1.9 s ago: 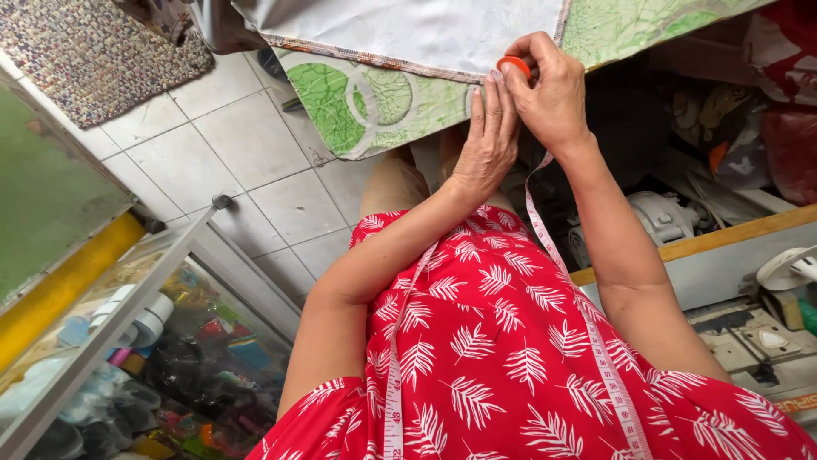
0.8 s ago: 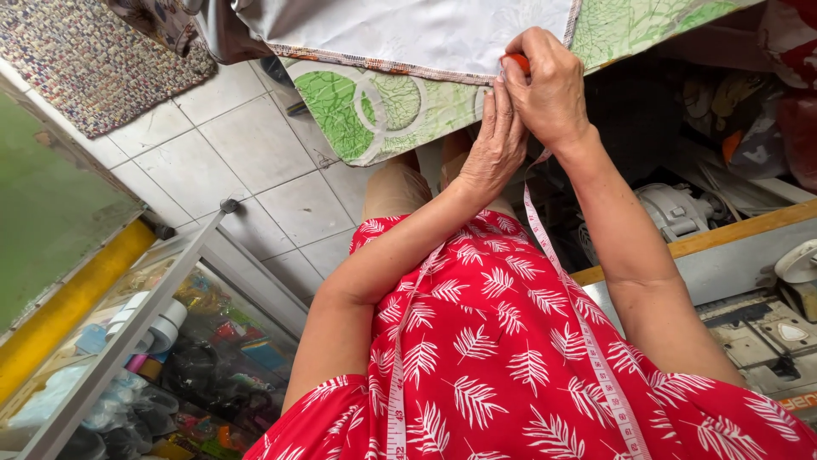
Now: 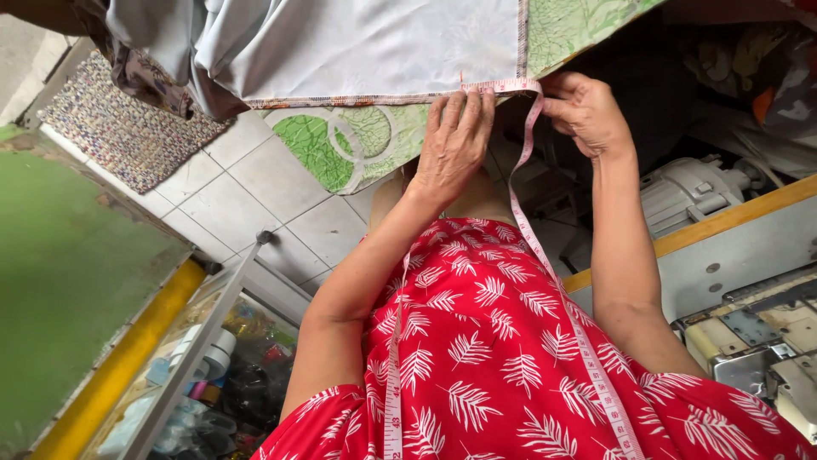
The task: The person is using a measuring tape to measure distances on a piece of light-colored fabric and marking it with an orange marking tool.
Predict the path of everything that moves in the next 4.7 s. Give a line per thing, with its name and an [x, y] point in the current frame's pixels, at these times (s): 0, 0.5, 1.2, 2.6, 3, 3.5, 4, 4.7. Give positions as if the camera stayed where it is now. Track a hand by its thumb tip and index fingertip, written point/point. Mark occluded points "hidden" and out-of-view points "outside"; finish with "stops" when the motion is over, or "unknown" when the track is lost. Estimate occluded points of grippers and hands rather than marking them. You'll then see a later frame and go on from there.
pink measuring tape: [518, 213] [530, 208] [530, 199] [528, 191] [529, 194] [520, 197] stops
orange tailor's chalk: hidden hidden [577, 53] [610, 41] [500, 28] [470, 27] hidden hidden
light grey fabric: [377, 46] [377, 46] [344, 47] [357, 57] stops
left hand: [476, 118]/[489, 91] [469, 113]/[487, 90] [449, 93]/[412, 39] [492, 94]/[482, 48] [493, 93]/[480, 48] [482, 97]/[486, 59] [482, 95]/[481, 53] [438, 47]/[445, 6]
right hand: [537, 103]/[535, 83] [544, 107]/[543, 100] [540, 50]/[542, 47] [574, 33]/[585, 6] [497, 28]/[498, 15] [467, 31]/[461, 26] outside [547, 46]/[548, 42]

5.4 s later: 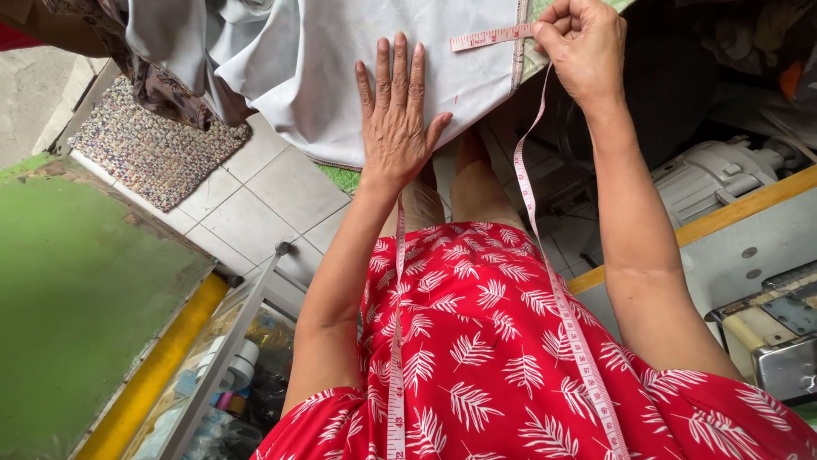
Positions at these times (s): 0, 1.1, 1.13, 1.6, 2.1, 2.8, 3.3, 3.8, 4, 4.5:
pink measuring tape: [526, 192] [523, 191] [523, 191] [536, 188] [515, 187] [511, 188] [509, 188] [519, 191] [510, 188] [508, 192]
orange tailor's chalk: hidden hidden hidden [605, 2] [472, 21] [472, 19] [574, 26] [583, 35] [585, 55] [565, 61]
light grey fabric: [342, 77] [362, 83] [362, 83] [362, 83] [362, 83] [362, 83] [362, 83] [338, 81] [327, 81] [333, 85]
left hand: [455, 111]/[419, 48] [486, 84]/[479, 42] [486, 84]/[479, 42] [487, 81]/[477, 43] [472, 87]/[483, 53] [473, 91]/[484, 53] [481, 85]/[478, 45] unknown
right hand: [539, 25]/[537, 30] [548, 29]/[541, 36] [548, 29]/[541, 37] outside [467, 25]/[463, 21] [467, 21]/[465, 20] [534, 13]/[550, 16] [548, 33]/[551, 25] [549, 48]/[546, 48] [540, 50]/[539, 55]

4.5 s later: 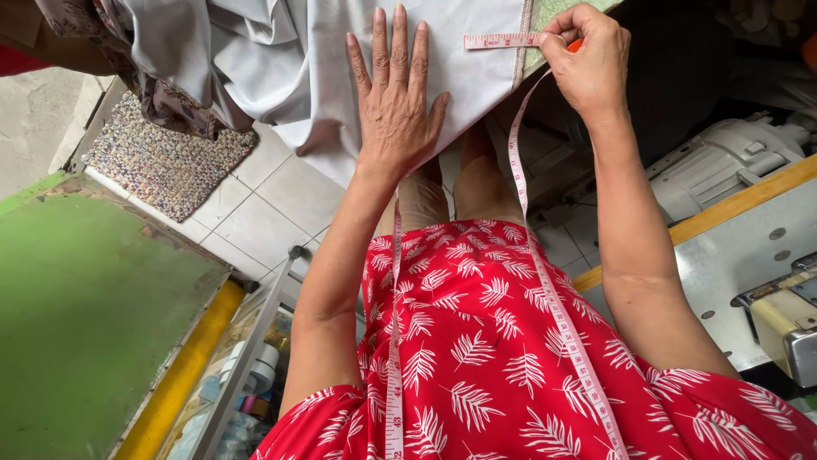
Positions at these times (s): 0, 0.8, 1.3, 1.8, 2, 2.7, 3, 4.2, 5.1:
pink measuring tape: [521, 185] [525, 184] [524, 180] [513, 177] [511, 178] [503, 176] [517, 175] [530, 164] [547, 157]
orange tailor's chalk: [574, 46] [567, 41] [589, 32] [486, 13] [474, 19] outside hidden hidden hidden
light grey fabric: [337, 87] [357, 85] [357, 85] [357, 85] [357, 85] [357, 85] [357, 85] [356, 52] [365, 61]
left hand: [447, 91]/[423, 24] [480, 81]/[480, 47] [476, 85]/[479, 43] [477, 86]/[479, 41] [474, 90]/[484, 48] [473, 92]/[479, 43] [472, 82]/[482, 41] [482, 40]/outside [504, 57]/outside
right hand: [548, 37]/[547, 42] [539, 36]/[540, 41] [552, 17]/[558, 25] [478, 15]/[474, 14] [469, 20]/[465, 14] outside [529, 25]/[542, 8] outside/[562, 4] outside/[563, 5]

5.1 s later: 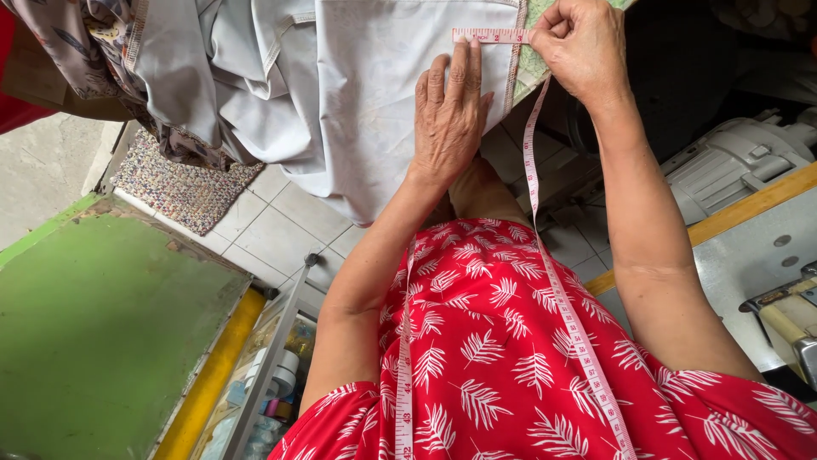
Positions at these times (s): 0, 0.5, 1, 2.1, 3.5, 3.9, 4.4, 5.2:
pink measuring tape: [532, 185] [528, 185] [523, 187] [520, 185] [546, 171] [545, 190] [520, 189] [518, 191]
orange tailor's chalk: hidden [602, 4] [470, 19] [551, 7] hidden hidden hidden hidden
light grey fabric: [357, 100] [357, 100] [357, 100] [357, 100] [331, 72] [319, 91] [350, 89] [350, 89]
left hand: [487, 92]/[473, 44] [491, 93]/[474, 44] [491, 85]/[472, 46] [492, 92]/[475, 45] [438, 50]/outside [434, 50]/outside [427, 103]/[442, 76] [477, 111]/[476, 67]
right hand: [544, 36]/[539, 44] outside/[587, 0] [466, 21]/[473, 18] outside [571, 35]/[570, 23] [538, 45]/[540, 46] [531, 64]/[533, 63] [549, 62]/[538, 63]

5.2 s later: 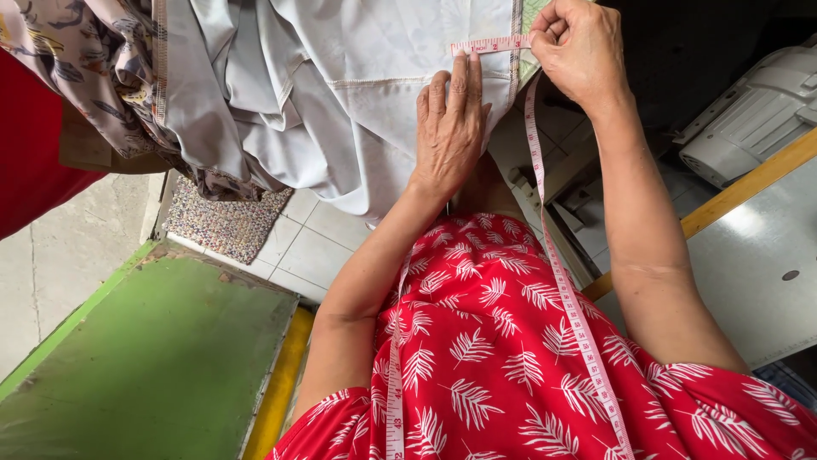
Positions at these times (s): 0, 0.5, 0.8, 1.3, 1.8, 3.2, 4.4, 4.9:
pink measuring tape: [539, 172] [531, 167] [538, 165] [521, 169] [510, 171] [538, 175] [500, 190] [500, 190]
orange tailor's chalk: hidden hidden [603, 24] [460, 39] [460, 38] [615, 48] hidden hidden
light grey fabric: [357, 105] [357, 105] [357, 105] [357, 105] [357, 105] [335, 108] [349, 112] [349, 112]
left hand: [483, 100]/[474, 57] [487, 101]/[470, 54] [489, 100]/[472, 54] [502, 94]/[469, 57] [495, 96]/[474, 58] [447, 102]/[406, 34] [450, 85]/[465, 41] [446, 81]/[462, 35]
right hand: [549, 35]/[537, 39] [545, 38]/[537, 38] [565, 11]/outside [456, 37]/[452, 33] [458, 36]/[452, 34] [574, 28]/[574, 32] [534, 24]/[538, 40] [531, 24]/[533, 39]

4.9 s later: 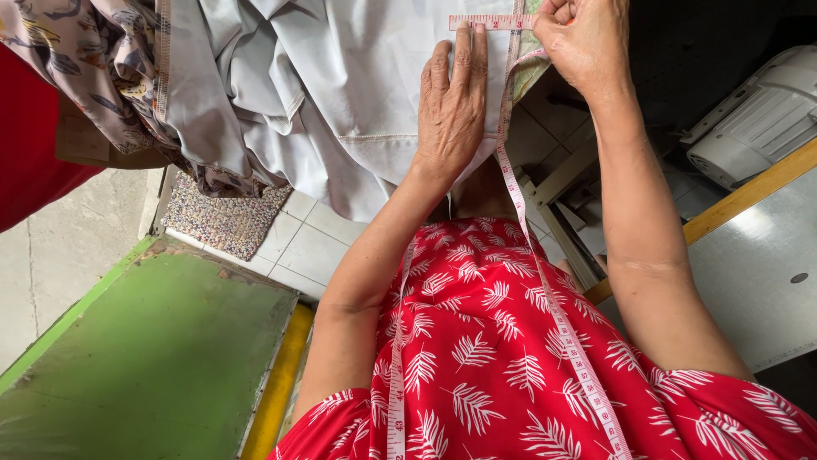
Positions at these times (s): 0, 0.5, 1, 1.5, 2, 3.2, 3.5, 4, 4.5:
pink measuring tape: [513, 189] [512, 190] [504, 194] [504, 195] [503, 193] [524, 179] [537, 175] [544, 168] [545, 159]
orange tailor's chalk: hidden outside [476, 6] [471, 8] outside hidden hidden hidden hidden
light grey fabric: [357, 102] [357, 102] [357, 102] [357, 102] [357, 102] [339, 90] [342, 93] [346, 92] [355, 86]
left hand: [459, 76]/[477, 28] [458, 83]/[476, 30] [487, 78]/[485, 40] [485, 76]/[489, 39] [466, 84]/[477, 32] [461, 72]/outside [463, 74]/outside [464, 59]/outside [488, 60]/[482, 7]
right hand: [548, 18]/[550, 33] outside/[513, 7] [472, 3]/[489, 19] [474, 8]/[494, 18] outside [585, 7]/[590, 6] [550, 2]/[560, 11] outside/[590, 6] outside/[581, 1]

